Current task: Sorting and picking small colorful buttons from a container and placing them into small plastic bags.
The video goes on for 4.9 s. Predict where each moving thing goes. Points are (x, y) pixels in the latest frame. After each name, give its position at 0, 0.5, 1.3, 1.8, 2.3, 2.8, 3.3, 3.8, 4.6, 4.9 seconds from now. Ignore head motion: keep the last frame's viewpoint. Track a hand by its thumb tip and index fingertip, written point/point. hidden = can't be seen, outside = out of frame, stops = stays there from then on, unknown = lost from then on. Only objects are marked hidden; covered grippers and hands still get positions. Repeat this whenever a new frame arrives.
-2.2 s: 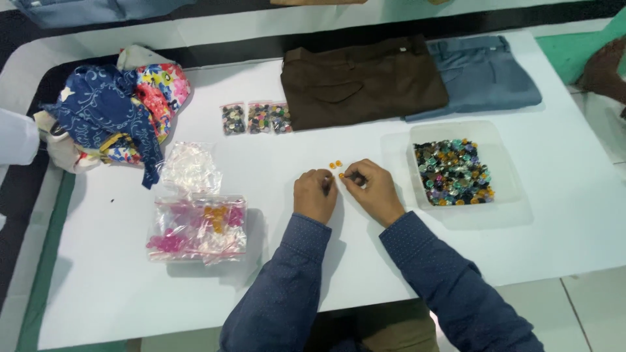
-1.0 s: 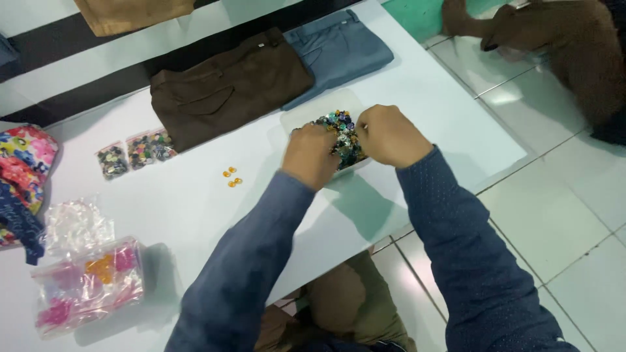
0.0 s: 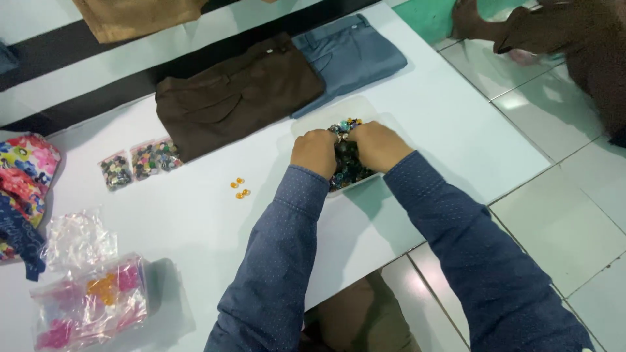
orange button: hidden hidden hidden hidden hidden hidden hidden hidden (290, 155) (240, 201)
orange button: hidden hidden hidden hidden hidden (350, 123) (353, 123) (334, 131) (300, 147) (251, 194)
left hand: (324, 153)/(334, 148) (331, 146)/(329, 145) (308, 144)/(322, 138) (311, 142)/(323, 135) (320, 139)/(328, 130) (322, 136)/(330, 134) (329, 142)/(332, 142) (324, 142)/(332, 139) (287, 162)/(288, 155) (235, 210)/(239, 201)
right hand: (365, 150)/(355, 147) (366, 134)/(355, 128) (357, 140)/(345, 140) (359, 133)/(352, 135) (358, 145)/(350, 139) (356, 130)/(350, 127) (361, 128)/(357, 127) (354, 132)/(344, 133) (302, 156)/(297, 150) (254, 203)/(247, 198)

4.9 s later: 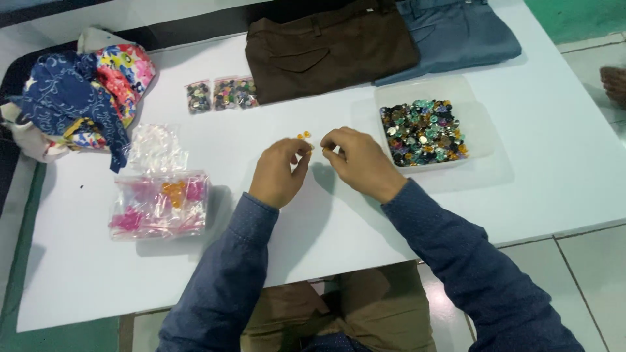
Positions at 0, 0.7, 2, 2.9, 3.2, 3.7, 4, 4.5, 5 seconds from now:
orange button: (322, 148) (310, 154) (316, 156) stops
left hand: (305, 157)/(310, 150) (301, 162)/(302, 154) (417, 153)/(414, 146) (418, 111)/(427, 98) (404, 104)/(414, 100) (414, 113)/(424, 108) (416, 116)/(423, 113) (437, 106)/(430, 95) (407, 106)/(412, 99)
right hand: (327, 154)/(322, 147) (315, 157)/(313, 154) (457, 153)/(452, 147) (455, 114)/(452, 105) (430, 124)/(424, 112) (455, 111)/(446, 97) (451, 120)/(443, 96) (448, 110)/(454, 62) (400, 147)/(408, 122)

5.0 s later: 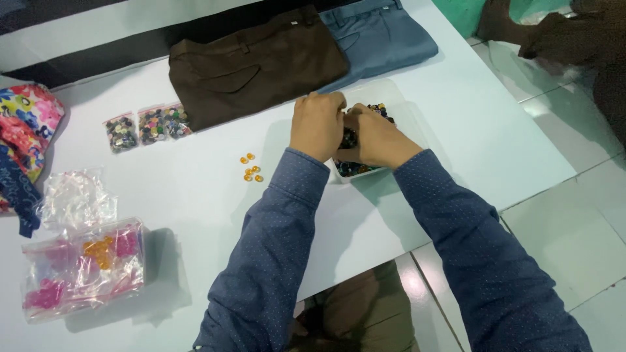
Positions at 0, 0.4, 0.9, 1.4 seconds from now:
right hand: (337, 157)/(341, 131) (379, 117)/(373, 103) (364, 131)/(356, 122) (370, 110)/(365, 103)

